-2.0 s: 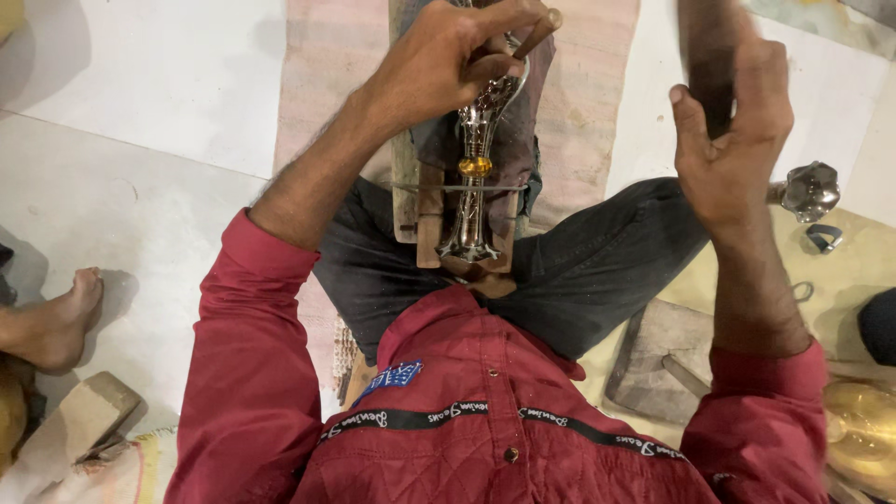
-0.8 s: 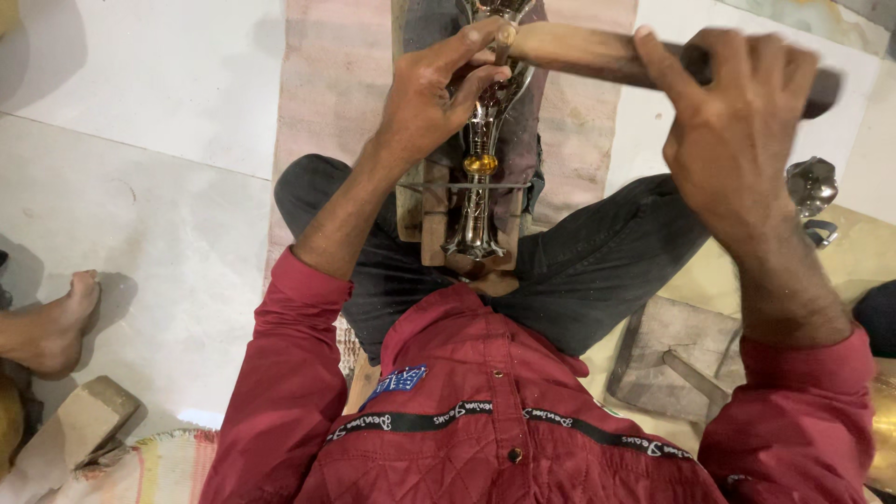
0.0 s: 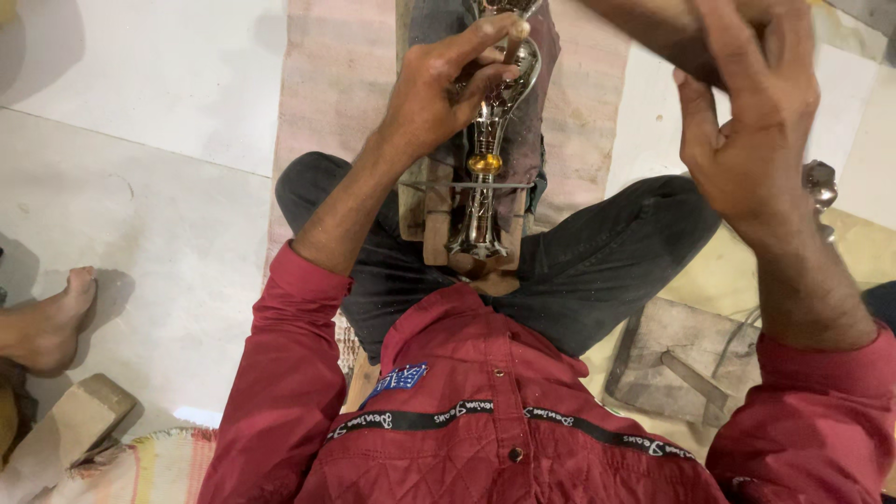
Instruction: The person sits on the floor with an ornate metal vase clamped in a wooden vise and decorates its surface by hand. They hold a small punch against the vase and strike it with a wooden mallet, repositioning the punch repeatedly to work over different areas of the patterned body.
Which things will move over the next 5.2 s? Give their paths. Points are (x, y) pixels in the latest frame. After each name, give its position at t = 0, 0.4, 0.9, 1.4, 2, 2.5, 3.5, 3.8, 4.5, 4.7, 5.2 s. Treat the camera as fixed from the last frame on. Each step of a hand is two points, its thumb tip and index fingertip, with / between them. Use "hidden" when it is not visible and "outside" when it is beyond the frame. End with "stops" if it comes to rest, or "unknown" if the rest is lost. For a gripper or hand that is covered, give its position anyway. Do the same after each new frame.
wooden mallet: (686, 31) (672, 36) (683, 45) (664, 51) (670, 58) (640, 85) (619, 28) (598, 31) (616, 31) (617, 31) (629, 33)
small punch with red tip: (511, 48) (514, 51) (516, 54) (514, 54) (516, 58) (490, 53) (480, 77) (481, 72) (483, 75) stops
left hand: (508, 74)/(517, 21) (507, 76)/(515, 19) (507, 78)/(523, 26) (513, 78)/(527, 42) (517, 77)/(541, 30) (497, 75)/(498, 24) (488, 85)/(482, 56) stops
right hand: (721, 92)/(693, 34) (703, 80)/(685, 29) (696, 83)/(697, 25) (693, 84)/(681, 35) (698, 97)/(704, 37) (670, 112)/(645, 67) (690, 62)/(637, 36) (691, 55)/(618, 34) (706, 63)/(626, 29) stops

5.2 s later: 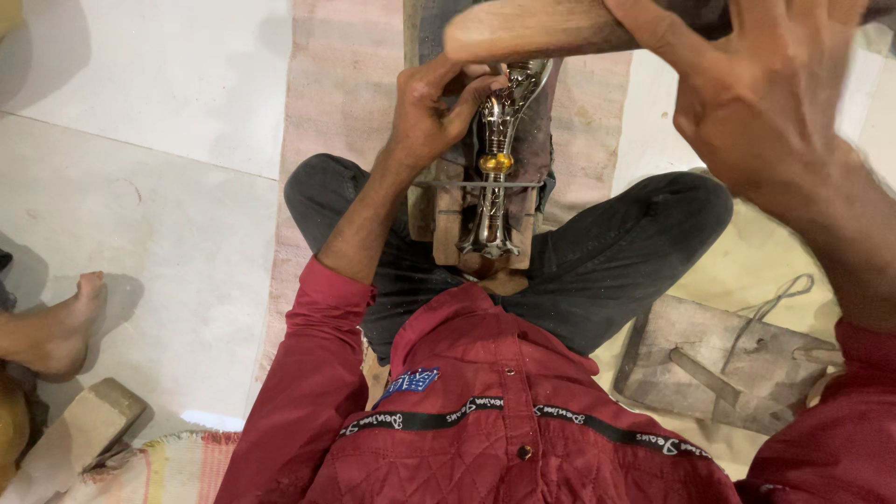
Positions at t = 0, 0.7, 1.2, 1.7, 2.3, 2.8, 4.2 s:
wooden mallet: (644, 17) (647, 20) (650, 25) (562, 39) (574, 70) (632, 49) (612, 35)
small punch with red tip: (494, 70) (493, 61) (463, 34) outside (480, 20) (482, 87) (477, 90)
left hand: (493, 78)/(494, 45) (495, 78)/(498, 54) (479, 42)/outside outside (495, 19)/outside (491, 93)/(480, 58) (490, 95)/(483, 70)
right hand: (722, 52)/(642, 7) (721, 55)/(651, 24) (689, 62)/(649, 14) (518, 65)/(539, 45) (549, 80)/(555, 82) (650, 81)/(629, 33) (687, 64)/(610, 31)

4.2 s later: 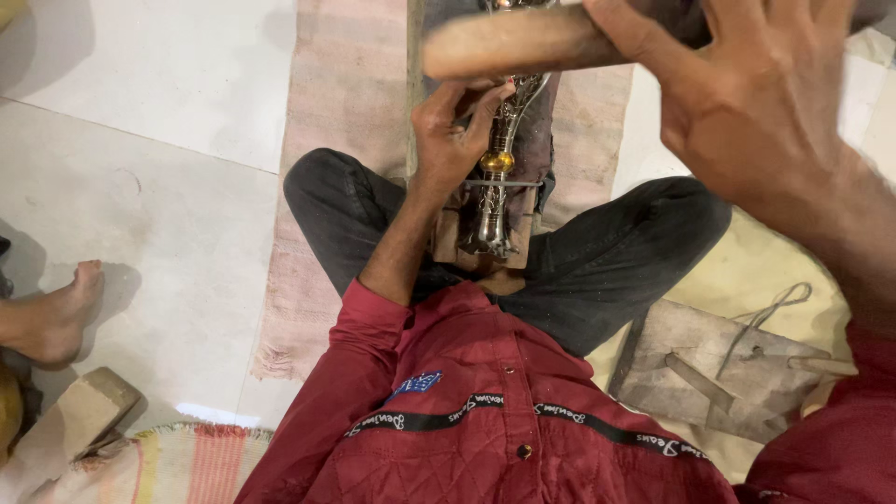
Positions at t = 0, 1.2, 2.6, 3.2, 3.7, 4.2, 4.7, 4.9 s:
wooden mallet: (630, 28) (657, 21) (671, 13) (630, 21) (636, 16) (619, 21) (646, 22) (634, 22)
left hand: (500, 90)/(494, 64) (499, 84)/(499, 53) (497, 96)/(479, 68) (499, 96)/(487, 82) (498, 97)/(483, 76) (501, 98)/(487, 75) stops
right hand: (705, 61)/(628, 23) (722, 43)/(644, 4) (717, 56)/(650, 19) (694, 42)/(605, 17) (674, 65)/(604, 36) (680, 72)/(610, 38) (686, 74)/(616, 40) (689, 73)/(616, 39)

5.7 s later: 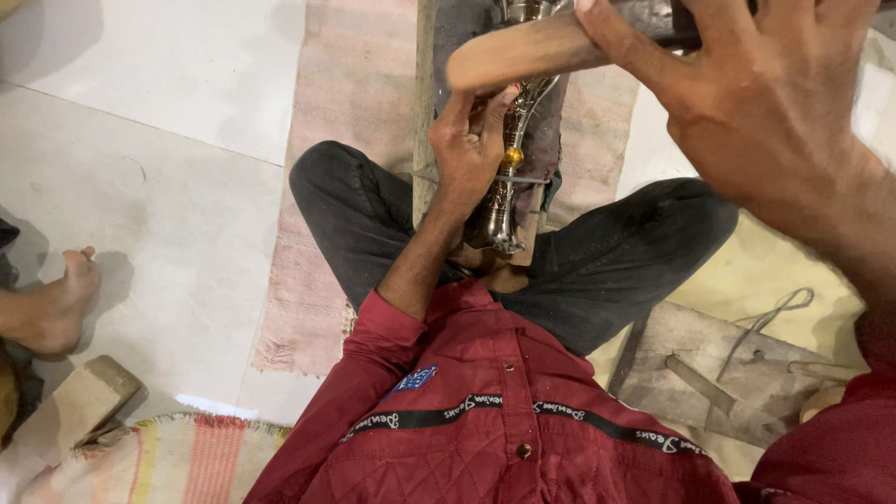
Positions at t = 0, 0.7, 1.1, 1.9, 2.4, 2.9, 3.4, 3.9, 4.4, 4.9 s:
wooden mallet: (651, 28) (681, 46) (692, 26) (608, 33) (619, 41) (685, 34) (678, 18) (648, 38) (647, 51) (632, 68)
left hand: (508, 97)/(498, 77) (503, 105)/(495, 76) (495, 101)/(477, 68) (500, 104)/(486, 92) (495, 110)/(482, 86) (501, 104)/(491, 84) (503, 104)/(492, 83) (506, 107)/(495, 85) (504, 113)/(494, 99) (503, 116)/(495, 98)
right hand: (698, 77)/(632, 41) (715, 79)/(660, 44) (708, 67)/(649, 35) (663, 55)/(590, 21) (659, 68)/(591, 41) (687, 67)/(625, 37) (696, 69)/(635, 43) (694, 76)/(624, 56) (683, 75)/(613, 57) (698, 85)/(620, 71)

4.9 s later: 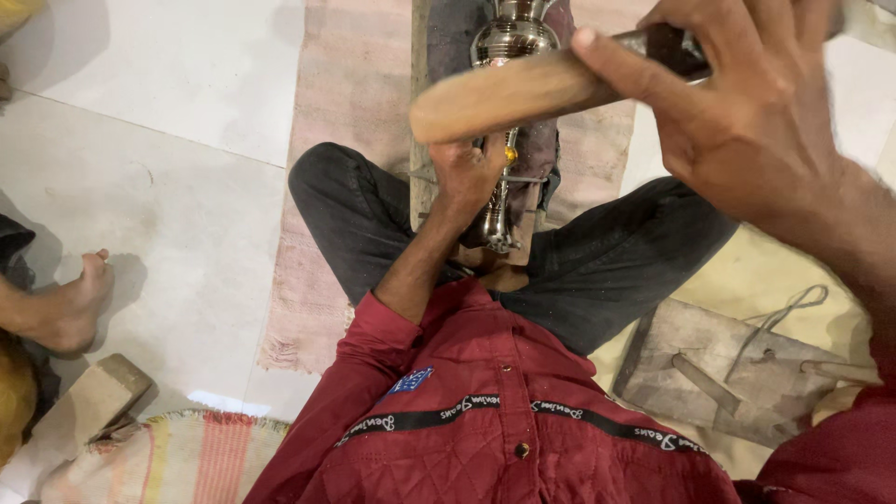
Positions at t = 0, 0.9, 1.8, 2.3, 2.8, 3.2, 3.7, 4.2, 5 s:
wooden mallet: (623, 64) (639, 55) (663, 54) (638, 66) (587, 19) (584, 39) (646, 77) (609, 103) (642, 149)
small punch with red tip: hidden hidden (468, 83) (466, 45) outside outside (524, 31) (564, 88) (576, 93)
ornate metal vase: (511, 134) (511, 134) (511, 134) (511, 134) (510, 101) (507, 108) (507, 119) stops
left hand: (500, 117)/(490, 99) (499, 116)/(493, 101) (480, 90)/(459, 56) (484, 62)/(462, 16) outside outside (523, 54)/(523, 11) (551, 88)/(583, 75) (548, 84)/(596, 73)
right hand: (691, 81)/(611, 68) (693, 94)/(627, 62) (693, 85)/(660, 43) (647, 106)/(657, 50) (536, 37)/outside (523, 58)/outside (621, 114)/(658, 39) (610, 155)/(634, 97) (632, 190)/(680, 152)

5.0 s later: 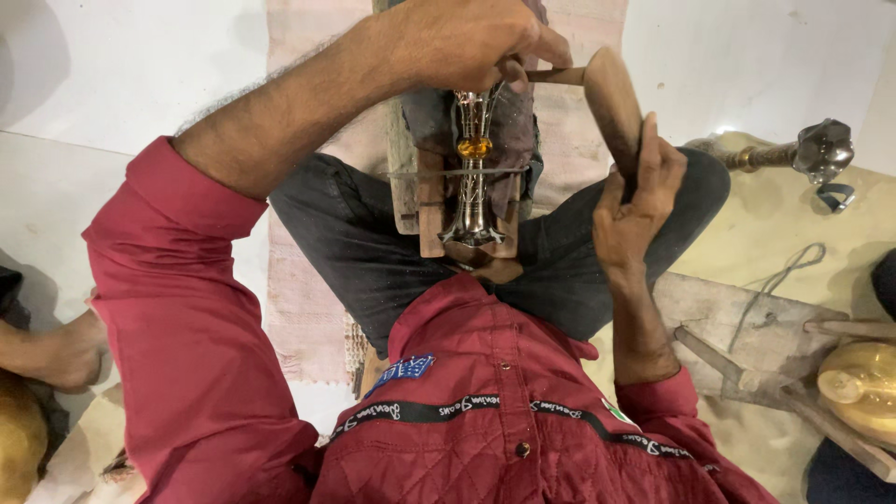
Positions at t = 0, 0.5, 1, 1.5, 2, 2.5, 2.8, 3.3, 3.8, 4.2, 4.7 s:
wooden mallet: (620, 126) (616, 128) (601, 85) (628, 34) (632, 37) (619, 45) (634, 24) (593, 58) (618, 49) (578, 65) (570, 101)
small punch with red tip: (546, 76) (546, 70) (507, 41) (507, 51) (508, 43) (467, 67) (467, 70) (457, 72) (446, 73) (481, 25) (548, 51)
left hand: (516, 70)/(564, 53) (519, 69)/(561, 49) (498, 69)/(512, 5) (498, 75)/(504, 41) (498, 68)/(511, 16) (481, 79)/(474, 50) (474, 80)/(470, 56) (466, 87)/(463, 76) (455, 70)/(447, 53) (486, 49)/(485, 4) (522, 64)/(558, 32)
right hand: (615, 169)/(659, 126) (610, 177)/(643, 119) (626, 128)/(623, 69) (672, 71)/(654, 17) (673, 88)/(658, 19) (656, 74)/(615, 30) (687, 71)/(638, 18) (658, 87)/(603, 51) (671, 82)/(625, 27) (593, 125)/(605, 62) (574, 142)/(595, 91)

